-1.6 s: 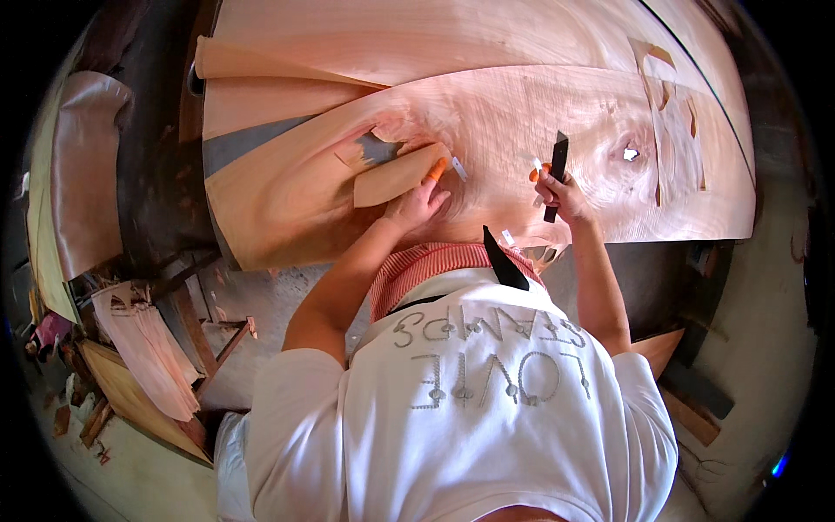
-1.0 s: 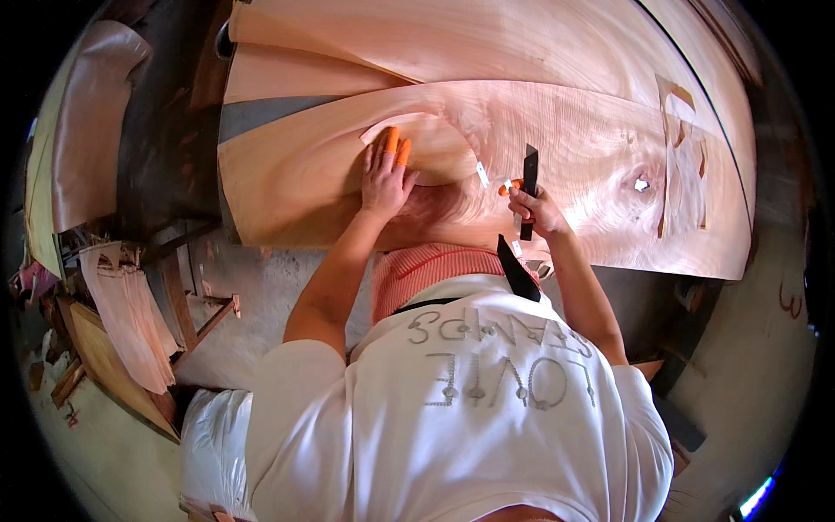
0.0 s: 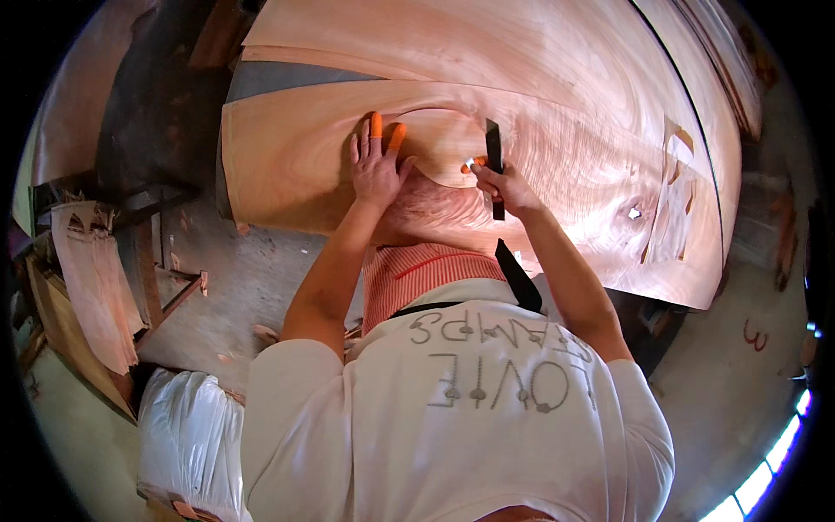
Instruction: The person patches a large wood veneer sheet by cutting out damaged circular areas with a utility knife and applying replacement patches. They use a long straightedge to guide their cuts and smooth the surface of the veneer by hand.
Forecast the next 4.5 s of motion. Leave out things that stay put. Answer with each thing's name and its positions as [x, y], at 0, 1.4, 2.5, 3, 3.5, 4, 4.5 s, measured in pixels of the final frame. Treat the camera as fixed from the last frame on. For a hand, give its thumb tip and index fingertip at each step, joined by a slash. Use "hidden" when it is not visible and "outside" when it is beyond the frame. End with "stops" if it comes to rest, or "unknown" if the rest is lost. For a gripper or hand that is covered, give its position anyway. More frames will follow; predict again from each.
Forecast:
black utility knife: [496, 170] [483, 129] [505, 144] [472, 207] [465, 201] [456, 189] [526, 349]
rounded veneer patch: [431, 146] [439, 143] [451, 155] [445, 147] [446, 148] [442, 146] [452, 158]
white tape strip: [470, 164] [462, 111] [493, 143] [461, 194] [463, 196] stops
left hand: [413, 157]/[403, 127] [412, 152]/[402, 123] [442, 139]/[452, 123] [433, 191]/[439, 169] [438, 206]/[441, 195] [436, 205]/[441, 192] [400, 196]/[388, 165]
right hand: [474, 167]/[470, 172] [457, 124]/[455, 133] [493, 160]/[490, 167] [456, 205]/[449, 209] [453, 195]/[446, 196] [446, 201]/[448, 202] [520, 350]/[512, 347]

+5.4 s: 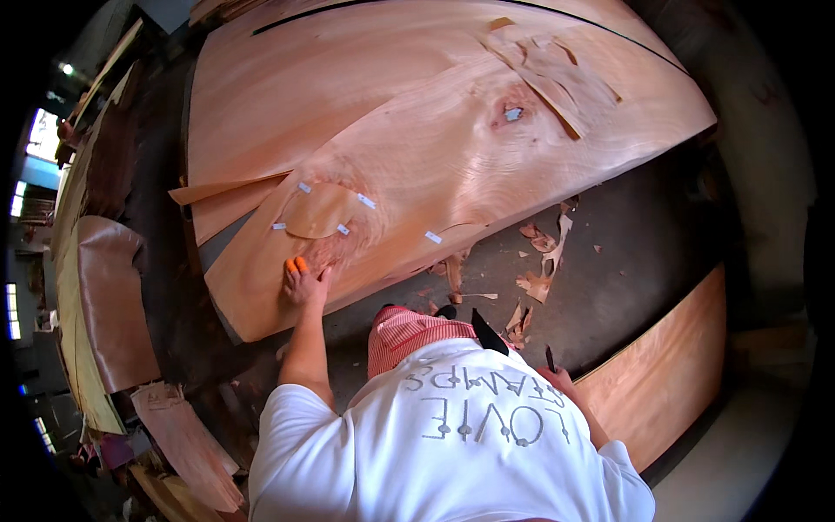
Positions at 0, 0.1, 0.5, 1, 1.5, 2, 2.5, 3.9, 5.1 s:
black utility knife: [551, 361] [553, 350] [576, 320] [602, 206] [633, 128] [639, 116] [658, 141] [616, 150] [609, 150]
scrap veneer sheet with cutouts: [551, 76] [551, 76] [551, 76] [551, 76] [551, 76] [551, 76] [551, 76] [507, 116] [538, 131]
left hand: [328, 271]/[297, 258] [323, 272]/[293, 259] [317, 275]/[288, 260] [326, 249]/[314, 248] [495, 149]/[469, 133] [496, 145]/[467, 143] [537, 136]/[521, 138] [551, 184]/[536, 155] [543, 185]/[540, 173]
right hand: [542, 370]/[541, 372] [543, 353]/[541, 355] [568, 313]/[562, 313] [602, 218]/[596, 211] [640, 138]/[634, 132] [640, 118]/[642, 108] [660, 146]/[660, 132] [623, 156]/[616, 137] [615, 156]/[609, 137]

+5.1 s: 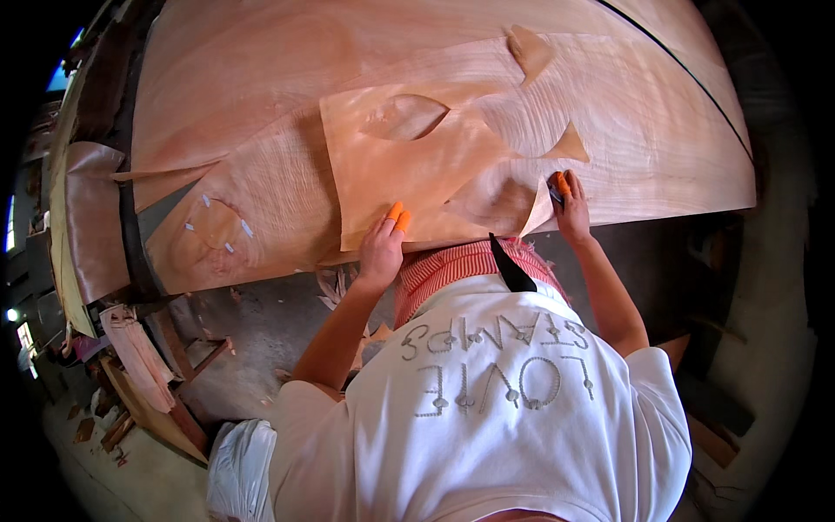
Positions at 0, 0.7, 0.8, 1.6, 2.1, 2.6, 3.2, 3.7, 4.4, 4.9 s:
black utility knife: [556, 193] [639, 191] [621, 171] [435, 188] [502, 137] [407, 154] [493, 158] [522, 146] [496, 124] [464, 137]
scrap veneer sheet with cutouts: [431, 157] [427, 170] [426, 166] [408, 165] [409, 163] [399, 174] [422, 173] [422, 160] [433, 151] [405, 148]
left hand: [399, 235]/[404, 217] [419, 190]/[399, 164] [399, 177]/[375, 158] [393, 174]/[372, 160] [397, 176]/[373, 161] [400, 177]/[370, 160] [415, 175]/[414, 157] [416, 185]/[413, 163] [409, 176]/[392, 151] [413, 175]/[381, 151]
right hand: [561, 202]/[563, 176] [623, 193]/[625, 180] [606, 182]/[606, 168] [454, 197]/[458, 202] [526, 120]/[511, 127] [437, 130]/[421, 145] [513, 176]/[506, 164] [521, 162]/[522, 138] [503, 146]/[493, 112] [481, 162]/[459, 127]

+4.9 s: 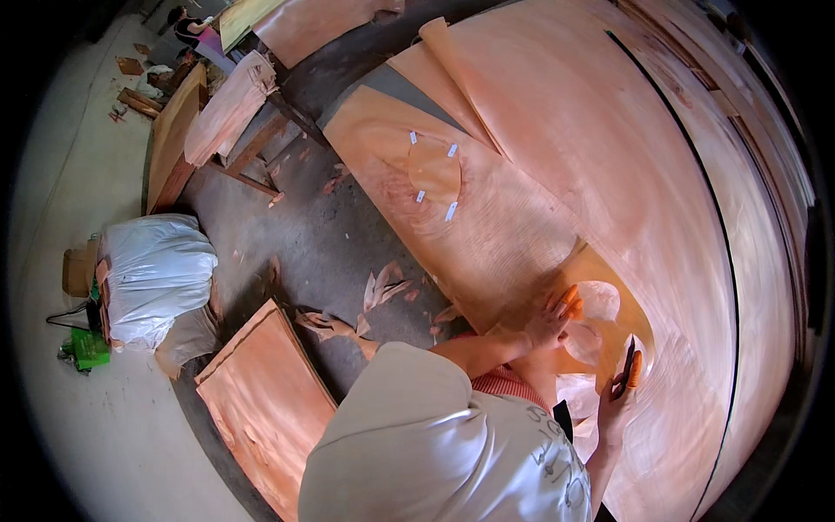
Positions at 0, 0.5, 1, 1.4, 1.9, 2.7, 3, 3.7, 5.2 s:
black utility knife: [625, 368] [733, 368] [576, 455] [540, 487] [536, 486] [525, 490] [540, 496] [595, 380] [607, 398]
scrap veneer sheet with cutouts: [600, 333] [653, 334] [687, 363] stops
white tape strip: hidden hidden hidden hidden hidden hidden [528, 489] [589, 366] hidden
left hand: [566, 335]/[575, 302] [571, 328]/[578, 289] [565, 389]/[589, 368] [559, 389]/[584, 370] [558, 384]/[585, 368] [556, 379]/[584, 362] [557, 380]/[584, 364] [559, 383]/[585, 365] [568, 387]/[584, 371]
right hand: [613, 388]/[631, 361] [721, 363]/[743, 364] [571, 459]/[571, 451] [526, 490]/[526, 484] [521, 488]/[523, 484] [511, 492]/[507, 492] [535, 500]/[537, 498] [582, 380]/[578, 380] [596, 403]/[593, 405]

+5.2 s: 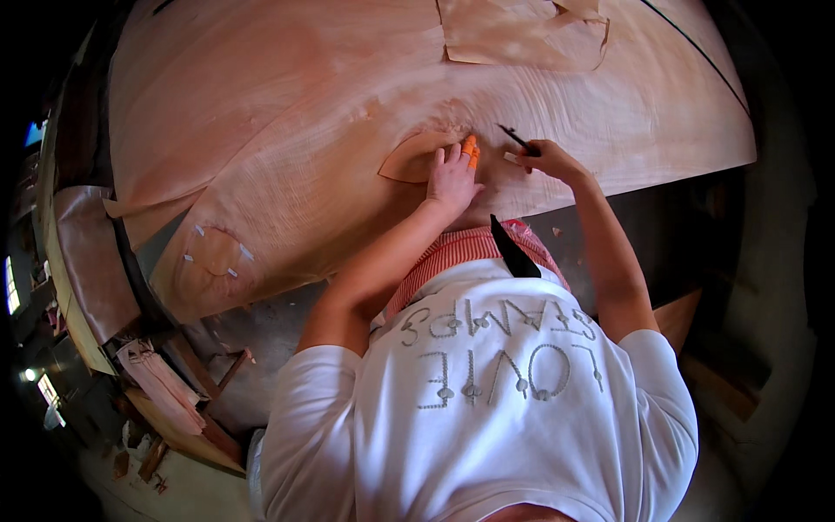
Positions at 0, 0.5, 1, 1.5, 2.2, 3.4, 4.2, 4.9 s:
black utility knife: [521, 142] [507, 166] [483, 152] [438, 124] [482, 149] [465, 159] [462, 139] [394, 155]
white tape strip: hidden [477, 152] [455, 149] [423, 133] [468, 165] [474, 143] stops
left hand: [480, 187]/[470, 160] [441, 201]/[422, 166] [445, 201]/[425, 167] [426, 165]/[419, 154] [434, 160]/[422, 144] [461, 210]/[455, 181] [417, 202]/[398, 174] [396, 200]/[376, 176]
right hand: [519, 159]/[521, 162] [495, 170]/[486, 167] [469, 158]/[468, 155] [437, 140]/[442, 124] [476, 166]/[478, 158] [465, 173]/[471, 159] [462, 157]/[461, 147] [394, 166]/[411, 152]

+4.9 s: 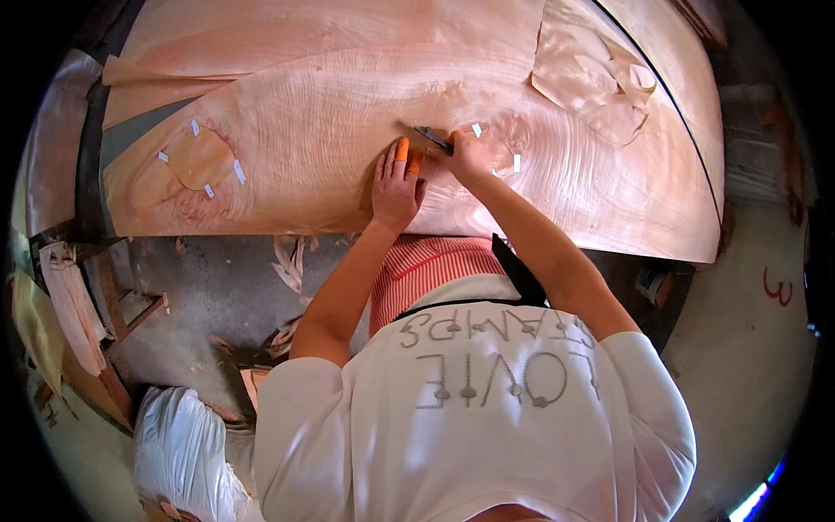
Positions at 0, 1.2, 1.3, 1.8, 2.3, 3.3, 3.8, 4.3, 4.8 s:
black utility knife: [437, 141] [420, 297] [407, 302] [296, 288] [162, 220] [137, 201] [142, 202] [144, 199] [154, 223]
left hand: [425, 182]/[419, 152] [312, 374]/[300, 362] [302, 377]/[290, 366] [219, 362]/[212, 349] [185, 354]/[182, 346] [99, 135]/[106, 125] [109, 89]/[114, 69] [108, 65]/[115, 64] outside
right hand: [434, 151]/[453, 146] [418, 304]/[414, 304] [408, 309]/[405, 309] [305, 298]/[299, 285] [167, 220]/[163, 210] [138, 212]/[142, 190] [139, 205]/[148, 198] [139, 201]/[149, 200] [145, 229]/[155, 230]

